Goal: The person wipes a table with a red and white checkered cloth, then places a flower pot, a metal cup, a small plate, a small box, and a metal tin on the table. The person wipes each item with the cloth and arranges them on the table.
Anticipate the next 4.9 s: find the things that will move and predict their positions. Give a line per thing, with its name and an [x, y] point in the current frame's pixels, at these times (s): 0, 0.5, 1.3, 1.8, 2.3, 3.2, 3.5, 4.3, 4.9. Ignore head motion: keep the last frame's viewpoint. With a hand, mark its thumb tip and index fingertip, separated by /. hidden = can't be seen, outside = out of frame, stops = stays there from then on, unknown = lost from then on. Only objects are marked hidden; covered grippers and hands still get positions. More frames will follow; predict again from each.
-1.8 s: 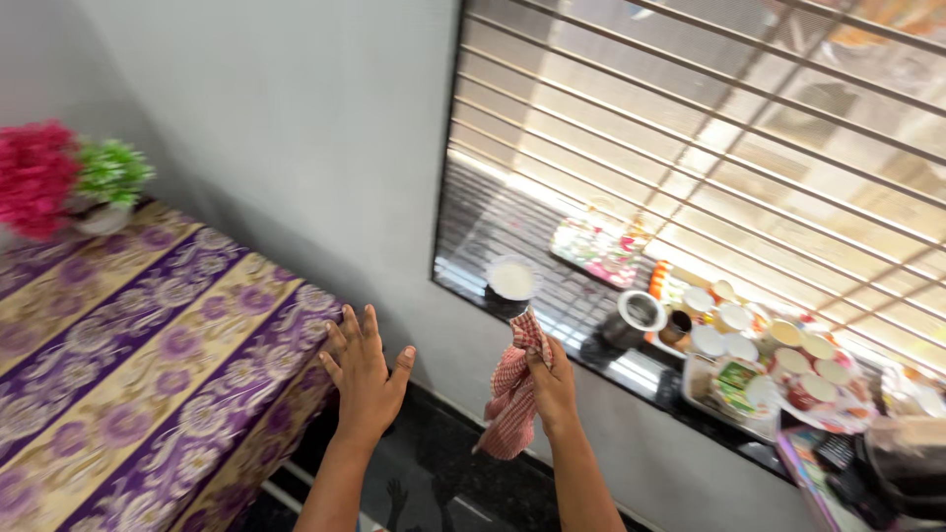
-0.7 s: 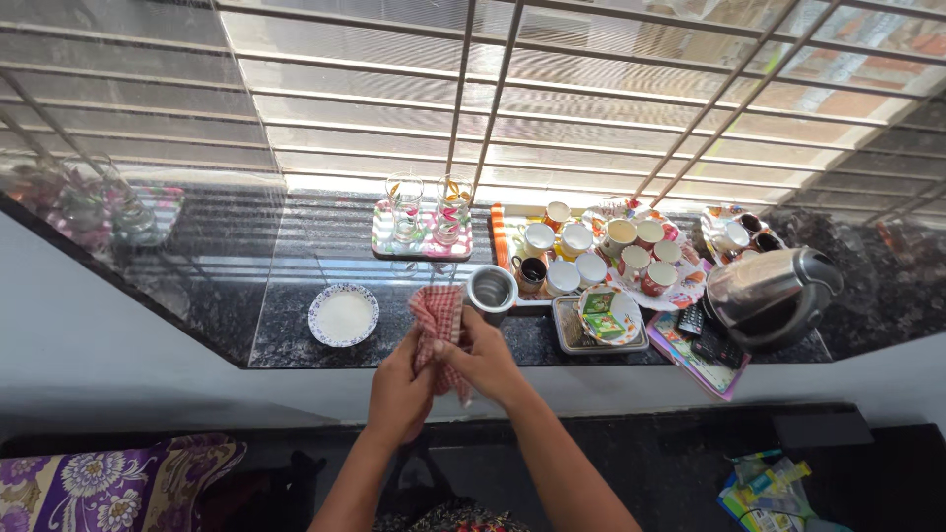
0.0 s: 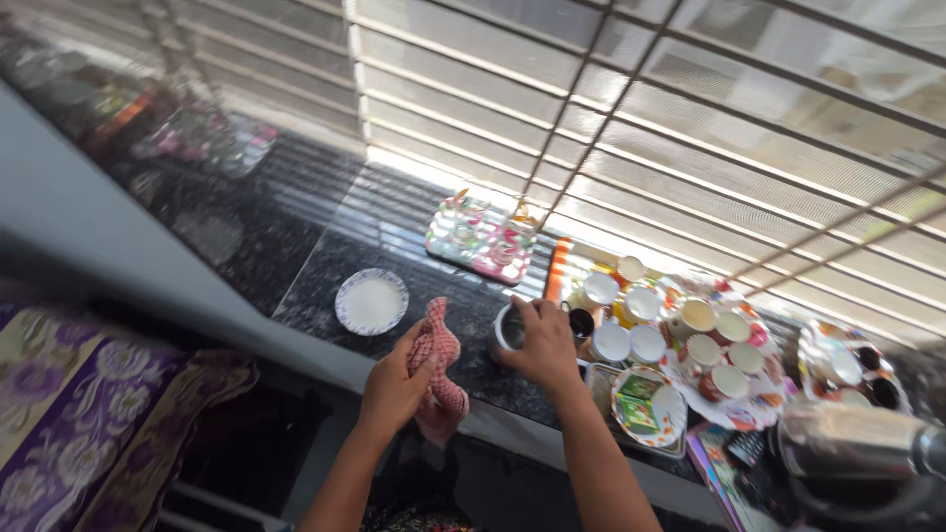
red and white checkered cloth: [439, 369] [320, 417] outside hidden hidden hidden hidden hidden outside
steel cup: [516, 331] [380, 364] outside outside outside hidden hidden hidden hidden
left hand: [435, 360]/[420, 321] [310, 410]/[260, 369] outside outside unknown
right hand: [498, 352]/[516, 298] [371, 403]/[357, 320] outside outside outside unknown

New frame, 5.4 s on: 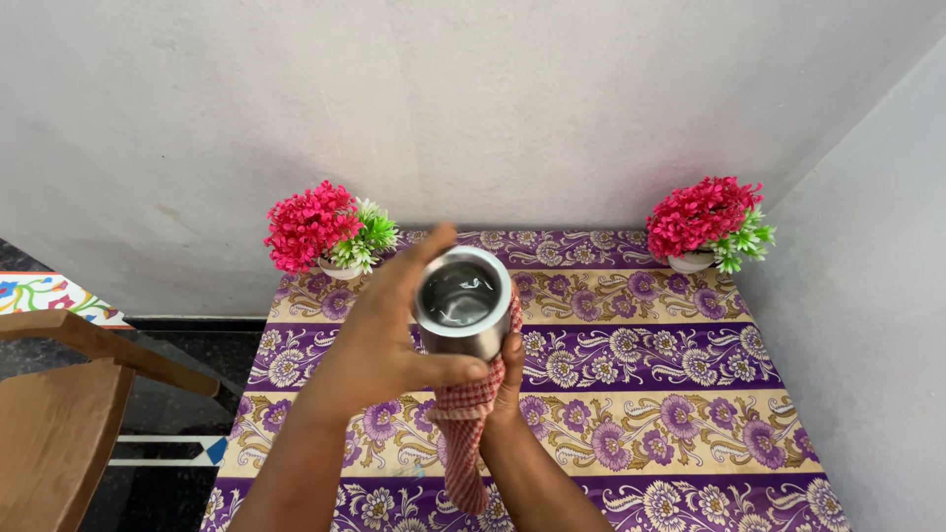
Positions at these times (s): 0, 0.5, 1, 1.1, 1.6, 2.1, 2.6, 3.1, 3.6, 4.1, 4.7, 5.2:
red and white checkered cloth: [467, 414] [478, 359] [476, 423] [466, 433] [496, 448] [499, 440] [473, 439] stops
steel cup: [463, 303] [458, 299] [459, 315] [462, 316] [462, 303] [498, 312] [597, 332] [703, 347] [733, 314] [739, 305] stops
left hand: [484, 375]/[441, 226] [482, 313]/[480, 244] [470, 338]/[496, 253] [476, 339]/[501, 255] [479, 334]/[497, 267] [505, 350]/[523, 266] [591, 376]/[600, 289] [716, 402]/[695, 318] [615, 409]/[599, 355] [616, 406]/[586, 361] [613, 421]/[583, 363] [609, 421]/[584, 364]
right hand: [526, 335]/[465, 296] [438, 374]/[495, 338] [515, 300]/[483, 273] [501, 295]/[464, 271] [490, 359]/[445, 365] [512, 394]/[531, 363] [555, 415]/[578, 345] [660, 375]/[687, 342] [694, 335]/[730, 314] [703, 328]/[740, 307] [704, 333]/[728, 314] [710, 335]/[744, 315]

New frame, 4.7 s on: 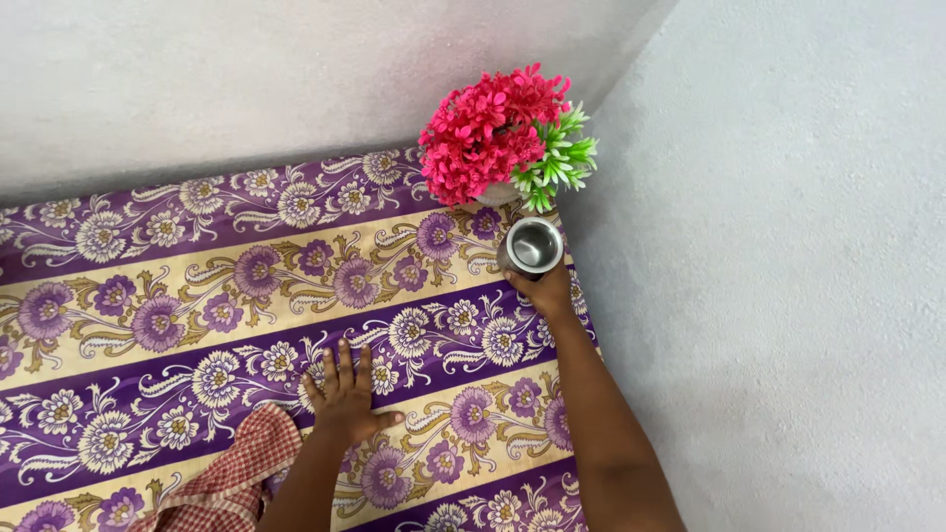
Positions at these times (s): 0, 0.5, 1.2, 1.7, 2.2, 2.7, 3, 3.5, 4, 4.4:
left hand: [403, 415]/[363, 344] [399, 415]/[365, 343] [400, 420]/[362, 340] [375, 402]/[336, 347] [321, 445]/[260, 397] [416, 481]/[366, 414] outside outside outside outside
right hand: [505, 274]/[533, 240] [510, 280]/[550, 241] [514, 374]/[546, 334] [516, 389]/[553, 346] [508, 447]/[571, 404] outside outside outside outside outside

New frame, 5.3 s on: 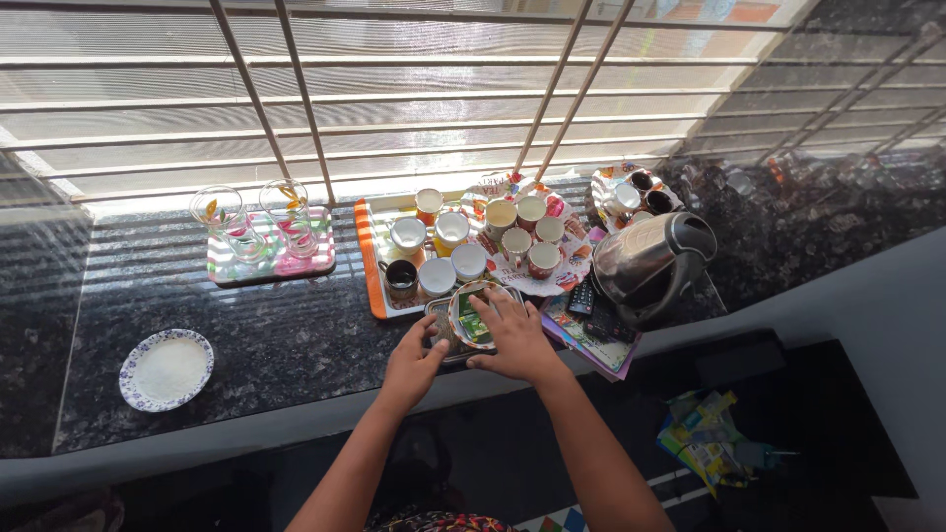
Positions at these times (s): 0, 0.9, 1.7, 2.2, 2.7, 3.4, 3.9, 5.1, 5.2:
white bowl with orange flowers: [483, 313] [275, 374] outside outside hidden hidden hidden hidden hidden
small green packets: [473, 313] [257, 418] outside outside outside hidden hidden hidden hidden
left hand: [443, 345]/[431, 317] [263, 445]/[212, 411] outside unknown
right hand: [470, 366]/[474, 298] [303, 462]/[262, 442] outside outside outside unknown

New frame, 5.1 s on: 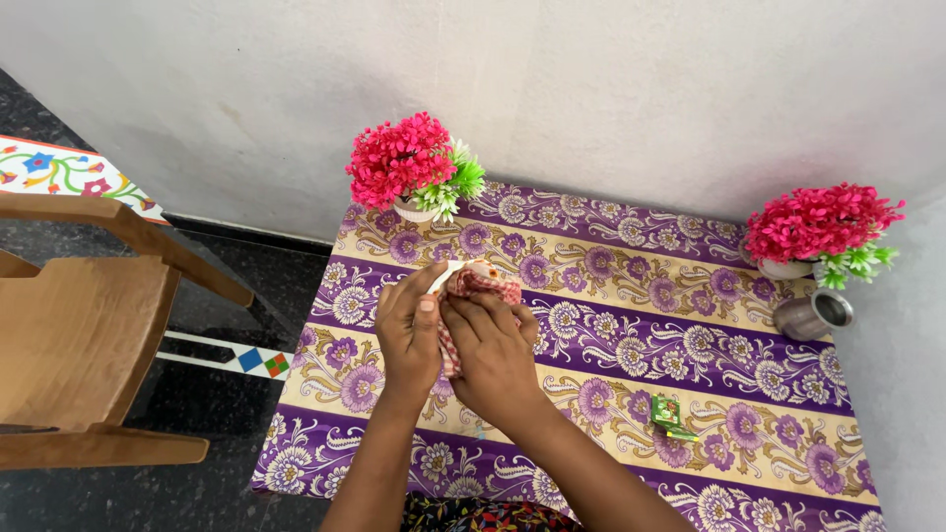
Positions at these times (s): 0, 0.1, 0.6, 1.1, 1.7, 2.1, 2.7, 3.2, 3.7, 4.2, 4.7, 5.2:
red and white checkered cloth: [476, 296] [466, 308] [474, 299] [474, 286] [472, 307] [485, 255] [461, 379] [480, 317] [496, 315] [470, 361] [545, 320] [509, 329]
white bowl with orange flowers: [451, 288] [461, 285] [446, 296] [449, 278] [455, 280] [449, 328] [454, 294] [454, 298] [455, 301] [466, 294] [478, 309] [507, 292]
left hand: [431, 296]/[443, 267] [429, 296]/[444, 266] [419, 279]/[433, 256] [442, 284]/[449, 255] [467, 299]/[447, 245] [440, 287]/[461, 266] [427, 285]/[440, 261] [413, 295]/[450, 267] [439, 286]/[464, 269] [439, 283]/[458, 260] [442, 290]/[454, 310] [440, 316]/[495, 317]
right hand: [456, 354]/[445, 302] [447, 364]/[437, 307] [462, 351]/[447, 330] [436, 369]/[435, 296] [436, 343]/[444, 327] [476, 308]/[448, 308] [479, 366]/[472, 348] [433, 371]/[437, 291] [469, 371]/[437, 333] [458, 365]/[453, 338] [556, 284]/[556, 268] [459, 383]/[469, 351]

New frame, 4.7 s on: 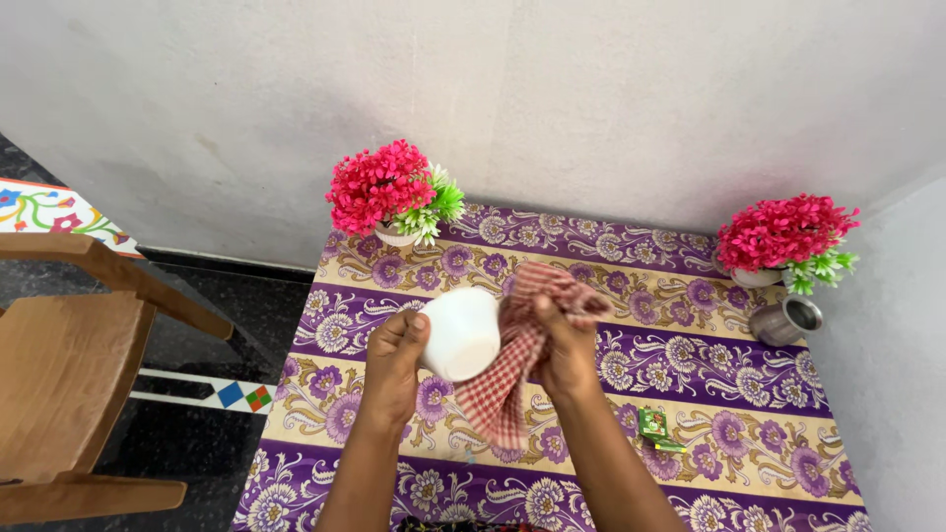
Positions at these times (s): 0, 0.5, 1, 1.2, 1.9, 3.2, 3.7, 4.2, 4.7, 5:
red and white checkered cloth: [525, 340] [491, 352] [489, 387] [474, 406] [514, 333] [517, 321] [507, 340] [542, 346] [505, 357] [525, 303]
white bowl with orange flowers: [460, 334] [485, 315] [472, 341] [449, 333] [477, 357] hidden [477, 318] [502, 327] [468, 336] [481, 377]
left hand: [422, 318]/[437, 337] [420, 344]/[476, 341] [425, 383]/[452, 377] [392, 357]/[444, 336] [435, 364]/[484, 337] [469, 329]/[490, 297] [480, 338]/[486, 288] [504, 353]/[488, 286] [446, 332]/[474, 287] [458, 321]/[502, 303]
right hand: [531, 304]/[531, 289] [444, 409]/[451, 376] [520, 303]/[479, 304] [509, 320]/[473, 315] [494, 352]/[480, 316] [484, 380]/[491, 302] [459, 403]/[478, 341] [508, 384]/[507, 365] [477, 397]/[481, 375] [515, 322]/[487, 334]

